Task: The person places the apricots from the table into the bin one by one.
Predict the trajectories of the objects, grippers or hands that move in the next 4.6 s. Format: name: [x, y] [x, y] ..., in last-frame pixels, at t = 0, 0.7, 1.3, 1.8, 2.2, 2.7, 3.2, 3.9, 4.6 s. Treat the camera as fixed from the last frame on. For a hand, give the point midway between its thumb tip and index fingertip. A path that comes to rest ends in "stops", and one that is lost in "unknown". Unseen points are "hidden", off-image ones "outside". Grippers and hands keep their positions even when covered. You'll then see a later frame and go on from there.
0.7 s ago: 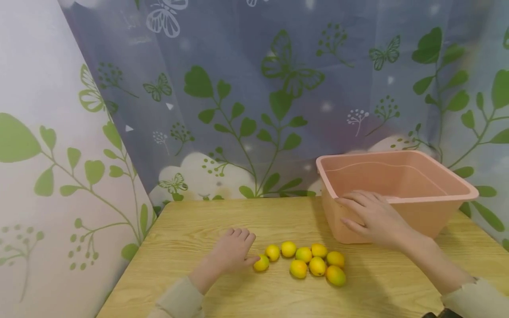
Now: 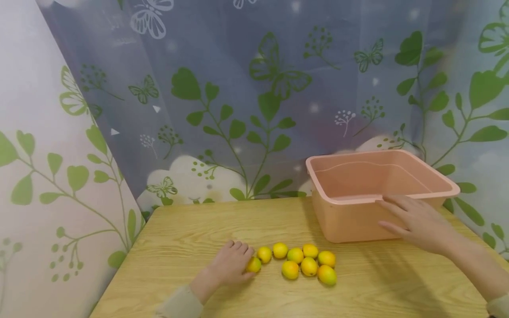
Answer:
yellow apricot: [254, 265] [254, 265] [254, 265] [255, 259] [260, 255] [266, 245] [273, 230] [286, 195] [317, 176]
left hand: [254, 258] [254, 259] [254, 261] [254, 255] [260, 250] [266, 241] [271, 227] [283, 194] [313, 176]

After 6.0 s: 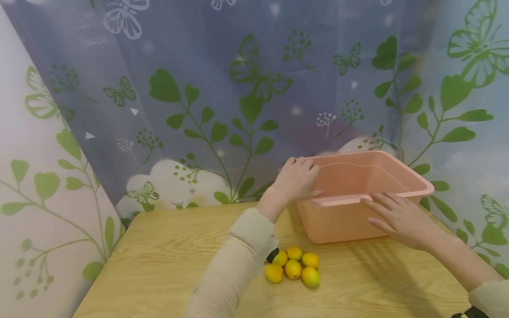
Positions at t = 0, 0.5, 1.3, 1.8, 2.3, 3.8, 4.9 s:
yellow apricot: [248, 259] [248, 259] [248, 259] [248, 259] [248, 258] [254, 248] [272, 224]
left hand: [316, 181] [291, 195] [250, 225] [247, 238] [249, 254] [253, 244] [270, 223]

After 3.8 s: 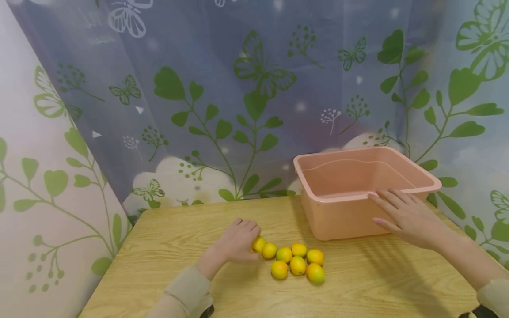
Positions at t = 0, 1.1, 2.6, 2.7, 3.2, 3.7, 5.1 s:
yellow apricot: [258, 245] [276, 221] [318, 184] [321, 184] [331, 180] hidden hidden
left hand: [257, 241] [274, 220] [312, 187] [315, 186] [323, 182] [327, 177] [281, 223]

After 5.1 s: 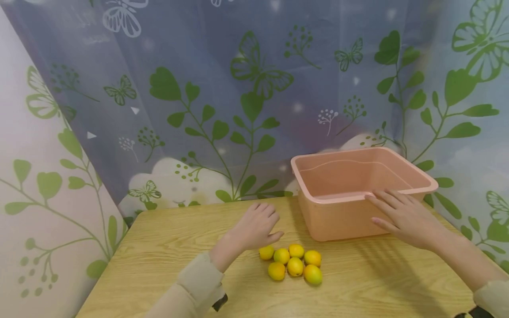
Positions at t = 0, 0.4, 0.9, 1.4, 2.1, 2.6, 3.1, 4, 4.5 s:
yellow apricot: [266, 252] [266, 252] [267, 251] [267, 251] [265, 251] [268, 232] [272, 214] [285, 192] [299, 183]
left hand: [278, 224] [271, 233] [268, 243] [266, 247] [265, 247] [266, 231] [270, 214] [282, 192] [294, 185]

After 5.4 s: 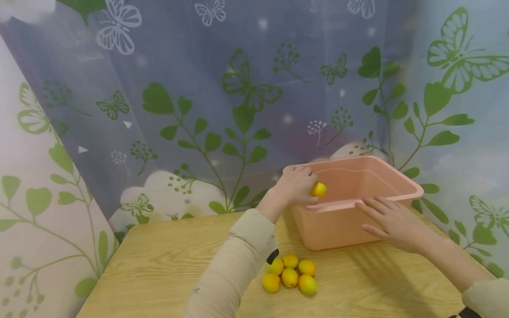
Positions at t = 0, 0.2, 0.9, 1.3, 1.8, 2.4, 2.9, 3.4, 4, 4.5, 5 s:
yellow-green apricot: [276, 266] [276, 266] [276, 266] [276, 266] [276, 266] [276, 266] [276, 266] [277, 265] [276, 264] [273, 256] [270, 246]
left hand: [312, 191] [313, 191] [308, 193] [287, 200] [272, 218] [270, 244] [275, 253] [277, 256] [277, 257] [273, 250] [268, 243]

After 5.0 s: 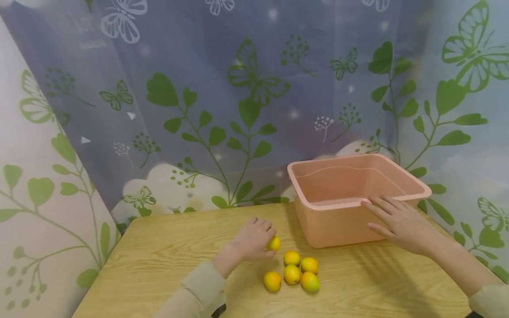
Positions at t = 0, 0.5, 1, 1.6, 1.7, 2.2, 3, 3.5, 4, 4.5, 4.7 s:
yellow-green apricot: [274, 243] [275, 234] [284, 221] [299, 203] [302, 202] [312, 194] hidden hidden hidden hidden hidden
left hand: [272, 240] [274, 231] [282, 219] [295, 202] [297, 201] [308, 195] [318, 187] [307, 193] [285, 214] [278, 243] [278, 252]

